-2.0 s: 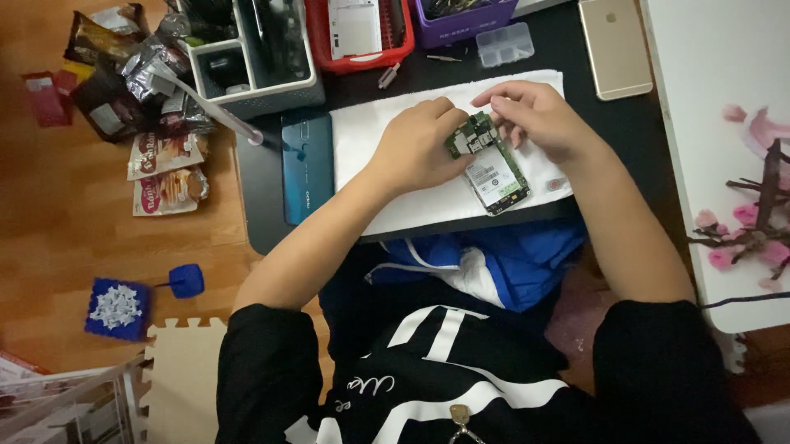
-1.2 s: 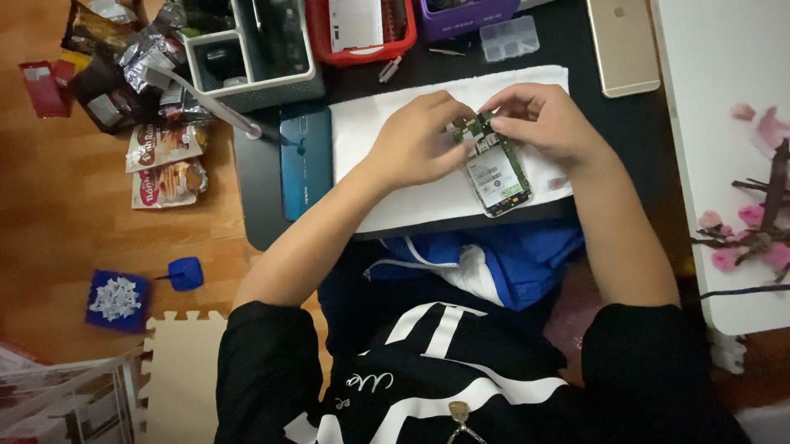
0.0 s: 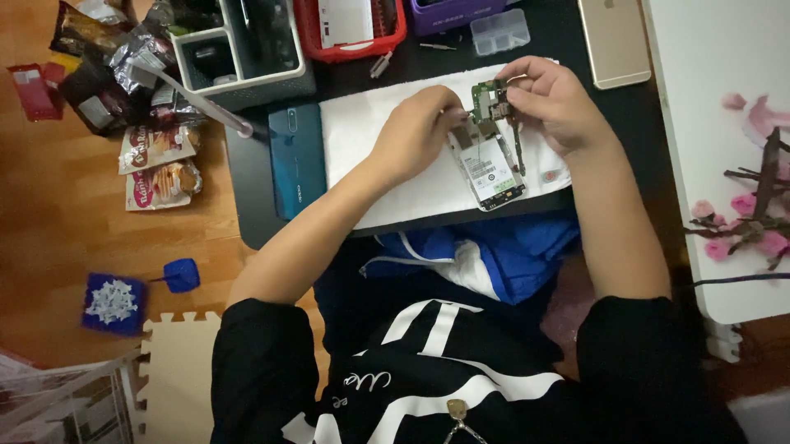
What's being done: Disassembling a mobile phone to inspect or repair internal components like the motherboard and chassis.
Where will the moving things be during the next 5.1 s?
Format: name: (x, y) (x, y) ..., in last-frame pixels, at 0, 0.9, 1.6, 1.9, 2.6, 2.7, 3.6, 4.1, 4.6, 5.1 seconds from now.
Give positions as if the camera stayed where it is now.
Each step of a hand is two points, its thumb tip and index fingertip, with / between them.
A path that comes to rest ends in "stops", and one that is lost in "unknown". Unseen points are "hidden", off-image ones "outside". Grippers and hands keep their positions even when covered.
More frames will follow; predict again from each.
green phone motherboard: (491, 104) (449, 81) (438, 74) (433, 76) (439, 70) (441, 71) (435, 77) (434, 77) (434, 69) (431, 60)
left hand: (461, 111)/(457, 119) (430, 78)/(438, 69) (432, 84)/(435, 67) (430, 85)/(436, 65) (415, 64)/(432, 39) (423, 68)/(433, 40) (418, 65)/(438, 52) (415, 60)/(431, 63) (420, 67)/(434, 60) (423, 70)/(436, 55)
right hand: (506, 94)/(499, 79) (470, 71)/(453, 54) (452, 77)/(443, 48) (448, 80)/(442, 55) (452, 77)/(447, 50) (451, 78)/(446, 52) (452, 81)/(444, 56) (454, 81)/(446, 54) (447, 81)/(445, 51) (446, 76)/(457, 47)

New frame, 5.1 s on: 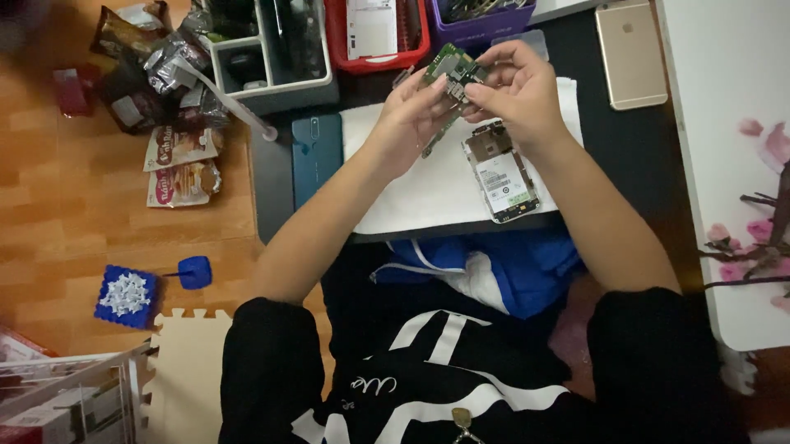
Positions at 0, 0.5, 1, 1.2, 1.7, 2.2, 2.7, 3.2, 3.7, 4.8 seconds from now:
green phone motherboard: (453, 74) (452, 76) (451, 77) (452, 85) (455, 89) (454, 97) (473, 108) (477, 104) (477, 105) (462, 98)
left hand: (446, 83)/(458, 69) (447, 89)/(449, 70) (457, 92)/(457, 67) (458, 94)/(454, 88) (458, 94)/(455, 90) (459, 100)/(459, 87) (455, 105)/(471, 105) (460, 106)/(473, 104) (450, 101)/(473, 89) (466, 108)/(458, 124)
right hand: (466, 89)/(479, 63) (463, 90)/(479, 65) (466, 91)/(469, 75) (464, 95)/(468, 82) (461, 100)/(465, 86) (464, 99)/(466, 89) (493, 83)/(480, 111) (482, 102)/(486, 123) (482, 108)/(481, 123) (471, 107)/(482, 125)

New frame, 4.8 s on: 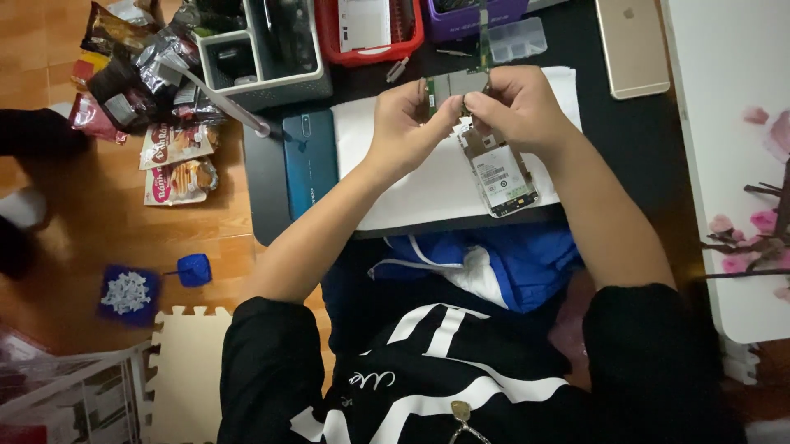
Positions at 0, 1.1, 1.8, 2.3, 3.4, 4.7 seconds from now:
green phone motherboard: (457, 90) (454, 85) (458, 81) (459, 84) (460, 77) (429, 56)
left hand: (461, 101)/(453, 117) (460, 96)/(447, 108) (459, 92)/(459, 93) (456, 93)/(458, 95) (447, 83)/(446, 99) (414, 54)/(398, 82)
right hand: (466, 99)/(478, 118) (465, 91)/(472, 111) (471, 85)/(482, 109) (474, 83)/(490, 113) (476, 77)/(490, 107) (442, 115)/(438, 108)

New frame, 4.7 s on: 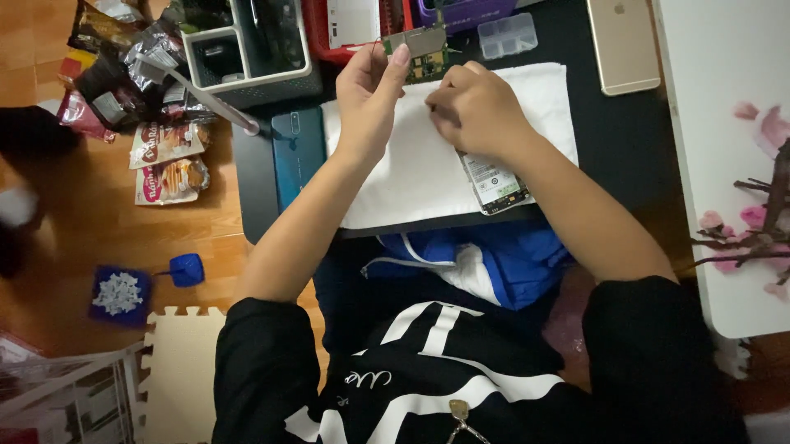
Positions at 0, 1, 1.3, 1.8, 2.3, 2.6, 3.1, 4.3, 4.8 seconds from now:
green phone motherboard: (418, 53) (431, 67) (447, 63) (452, 68) (453, 75) (455, 79) (456, 82) (460, 93) (450, 71)
left hand: (402, 51)/(388, 80) (416, 60)/(420, 74) (416, 62)/(440, 105) (449, 92)/(450, 88) (444, 87)/(440, 106) (449, 91)/(443, 110) (450, 95)/(445, 113) (461, 109)/(434, 130) (444, 94)/(446, 107)
right hand: (434, 113)/(429, 106) (454, 78)/(451, 79) (480, 59)/(474, 61) (487, 52)/(479, 51) (490, 47)/(479, 48) (482, 52)/(474, 51) (485, 54)/(475, 53) (483, 58)/(503, 55) (483, 51)/(474, 41)

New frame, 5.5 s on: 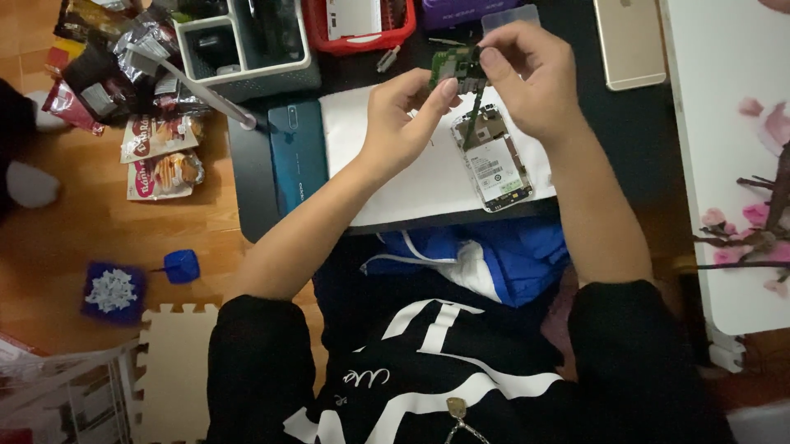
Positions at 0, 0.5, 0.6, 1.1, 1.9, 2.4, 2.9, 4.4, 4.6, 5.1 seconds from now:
green phone motherboard: (458, 68) (484, 115) (481, 118) (478, 125) (479, 125) (480, 126) (479, 128) (423, 46) stops
open phone chassis with white label: (491, 159) (491, 159) (491, 159) (493, 158) (493, 157) (493, 158) (490, 160) (446, 80) (441, 81) (435, 84)
left hand: (453, 87)/(455, 101) (463, 103)/(465, 82) (471, 114)/(467, 91) (476, 146)/(465, 114) (473, 144)/(464, 120) (473, 146)/(452, 132) (468, 144)/(457, 124) (415, 60)/(408, 29) (410, 58)/(406, 23) (409, 57)/(406, 22)
right hand: (483, 53)/(479, 50) (491, 83)/(489, 91) (487, 88)/(487, 99) (487, 100)/(485, 104) (484, 102)/(486, 103) (481, 105)/(492, 102) (482, 109)/(494, 105) (492, 97)/(471, 82) (482, 102)/(465, 83) (475, 103)/(465, 93)

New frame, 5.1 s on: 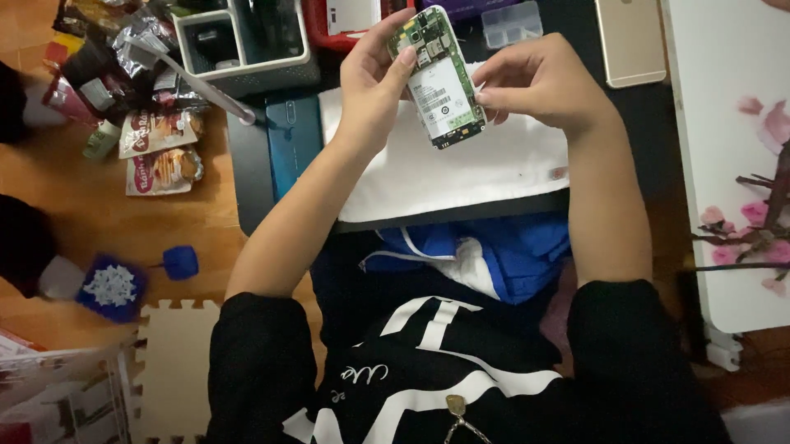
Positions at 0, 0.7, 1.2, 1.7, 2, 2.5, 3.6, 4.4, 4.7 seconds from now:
green phone motherboard: (426, 41) (423, 36) (422, 40) (413, 35) (408, 33) (408, 34) (416, 44) (420, 40) (411, 37)
left hand: (410, 51)/(408, 16) (406, 49)/(403, 15) (407, 51)/(402, 13) (400, 46)/(392, 12) (395, 45)/(385, 11) (396, 45)/(384, 9) (403, 52)/(394, 19) (400, 50)/(393, 18) (392, 49)/(385, 14)
right hand: (476, 98)/(467, 88) (481, 95)/(455, 80) (472, 105)/(459, 94) (474, 88)/(446, 73) (473, 80)/(445, 75) (474, 78)/(444, 80) (465, 98)/(456, 106) (463, 97)/(446, 113) (453, 98)/(402, 101)

